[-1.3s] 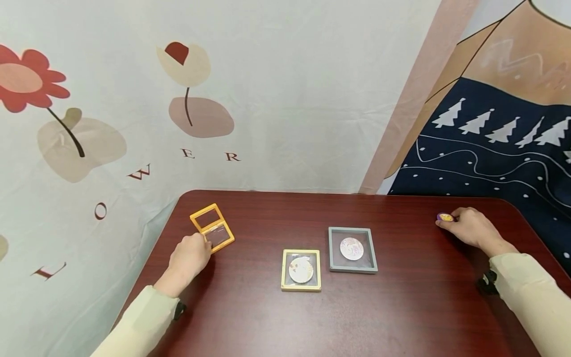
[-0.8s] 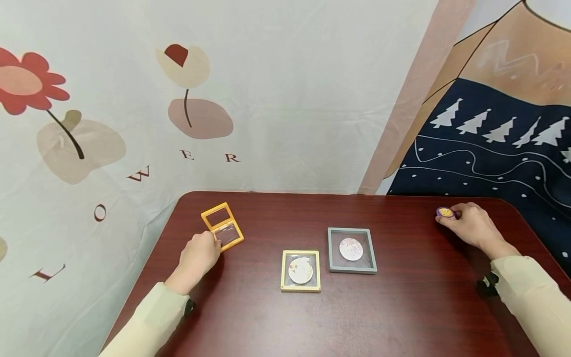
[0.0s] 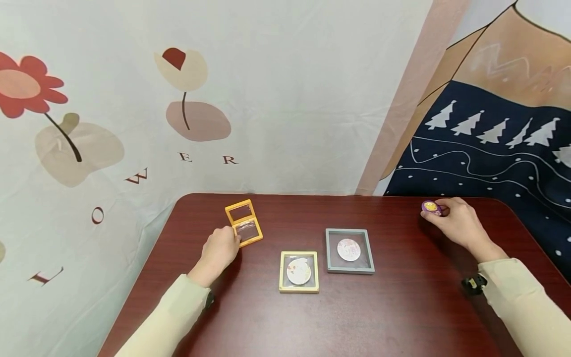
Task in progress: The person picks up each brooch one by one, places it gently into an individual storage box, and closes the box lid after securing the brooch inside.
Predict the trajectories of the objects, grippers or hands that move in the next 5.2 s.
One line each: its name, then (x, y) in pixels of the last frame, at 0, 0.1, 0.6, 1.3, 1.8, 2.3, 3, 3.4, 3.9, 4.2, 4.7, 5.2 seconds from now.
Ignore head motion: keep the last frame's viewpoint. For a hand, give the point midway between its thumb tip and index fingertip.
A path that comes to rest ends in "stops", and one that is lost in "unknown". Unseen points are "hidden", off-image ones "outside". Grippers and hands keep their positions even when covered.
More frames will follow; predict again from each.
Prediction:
small orange hinged display box: (245, 225) (248, 224) (262, 223) (276, 222) (282, 223) (287, 224) (296, 223) stops
round purple and yellow brooch: (430, 207) (427, 207) (412, 207) (392, 206) (373, 204) (353, 205) (334, 208) (319, 211) (310, 214) (304, 220) (300, 226) (300, 228)
left hand: (229, 241) (232, 241) (246, 238) (259, 237) (265, 238) (270, 238) (279, 237) stops
right hand: (423, 210) (420, 210) (405, 209) (385, 208) (364, 207) (343, 208) (324, 211) (310, 215) (299, 216) (295, 222) (291, 229) (291, 232)

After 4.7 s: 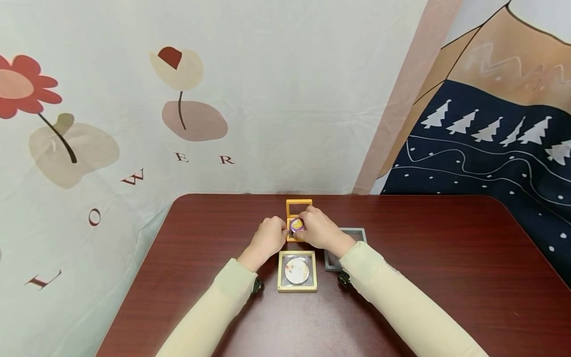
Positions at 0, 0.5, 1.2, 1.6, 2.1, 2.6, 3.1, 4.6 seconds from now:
right hand: (289, 229) (289, 232) (294, 214) (297, 197) (298, 203) (299, 213) (299, 228) (302, 240)

